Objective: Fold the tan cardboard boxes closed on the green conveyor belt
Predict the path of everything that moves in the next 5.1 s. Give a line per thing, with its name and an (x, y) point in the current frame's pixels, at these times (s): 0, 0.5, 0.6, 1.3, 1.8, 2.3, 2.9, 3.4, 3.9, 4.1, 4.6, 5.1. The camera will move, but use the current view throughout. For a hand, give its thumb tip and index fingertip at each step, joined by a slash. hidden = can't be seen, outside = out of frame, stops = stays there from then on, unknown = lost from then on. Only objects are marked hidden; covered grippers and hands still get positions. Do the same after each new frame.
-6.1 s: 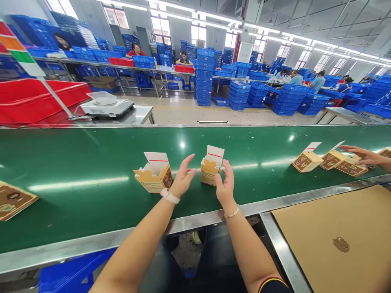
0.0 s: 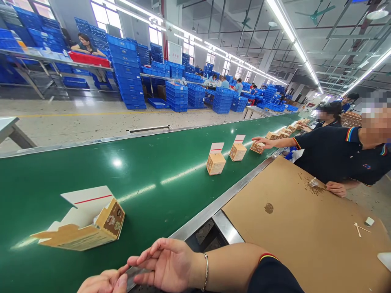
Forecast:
tan cardboard box: (87, 225) (87, 225) (87, 225) (87, 225) (164, 187) (175, 186) (234, 155) stops
right hand: (159, 244)/(149, 255) (158, 248)/(152, 256) (157, 249)/(151, 257) (184, 197)/(183, 191) (163, 193)/(162, 184) (175, 179)/(178, 172) (190, 176)/(197, 168) (142, 242)/(148, 227) (140, 256)/(149, 246) (142, 253)/(151, 249) (141, 254)/(153, 249) (152, 236)/(151, 240)

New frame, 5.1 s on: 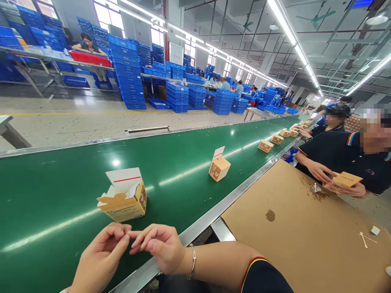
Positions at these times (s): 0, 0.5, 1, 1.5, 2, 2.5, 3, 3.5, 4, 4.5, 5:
tan cardboard box: (124, 200) (124, 200) (162, 183) (169, 177) (178, 171) (187, 170) (199, 160) stops
tan cardboard box: hidden (49, 246) (49, 246) (49, 246) (49, 246) (49, 246) (49, 246) (49, 246) (49, 246) (49, 246) (123, 213)
left hand: (133, 230)/(117, 240) (129, 201)/(122, 184) (161, 186)/(166, 177) (167, 172)/(161, 166) (171, 164)/(173, 167) (187, 165)/(185, 162) (166, 185)/(160, 180) (130, 227)/(125, 220) (129, 233)/(124, 226) unknown
right hand: (146, 247)/(146, 250) (165, 200)/(166, 182) (161, 188)/(161, 178) (172, 172)/(178, 169) (177, 164)/(178, 168) (182, 165)/(184, 163) (171, 185)/(179, 172) (124, 284)/(134, 235) outside/(122, 262) outside/(107, 278) (124, 250)/(125, 212)

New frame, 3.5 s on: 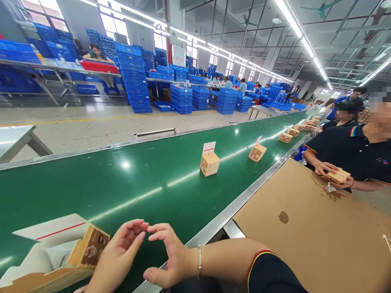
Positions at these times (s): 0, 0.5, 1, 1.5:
tan cardboard box: (60, 257) (60, 257) (60, 257) (137, 220)
right hand: (139, 288)/(147, 239) outside/(136, 267) outside/(123, 282) (138, 254)/(137, 217)

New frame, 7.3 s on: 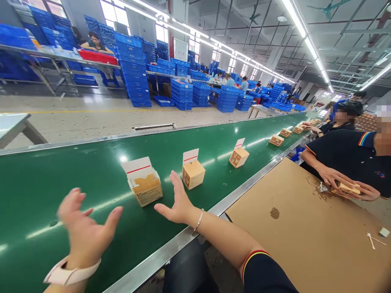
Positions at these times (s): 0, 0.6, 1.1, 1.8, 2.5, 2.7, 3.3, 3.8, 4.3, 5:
tan cardboard box: (146, 186) (143, 188) (159, 182) (193, 169) stops
right hand: (148, 215)/(163, 177) (147, 193)/(143, 180) (160, 175)/(165, 169) (150, 230)/(151, 207) (146, 237)/(152, 218) (152, 229)/(153, 217) (157, 216)/(157, 214) (160, 213)/(160, 210) (162, 209)/(161, 212) (150, 227)/(152, 227)

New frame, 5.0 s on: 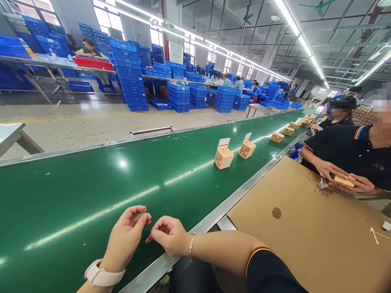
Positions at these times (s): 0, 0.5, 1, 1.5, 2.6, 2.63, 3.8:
left hand: (151, 212)/(143, 210) (157, 213)/(151, 214) (157, 213)/(153, 215) (160, 215)/(154, 215) (153, 217)/(153, 218) stops
right hand: (152, 233)/(154, 233) (149, 236)/(152, 224) (151, 237)/(150, 222) (146, 251)/(148, 239) (151, 245)/(152, 224) (152, 244)/(153, 224) (139, 269)/(148, 259)

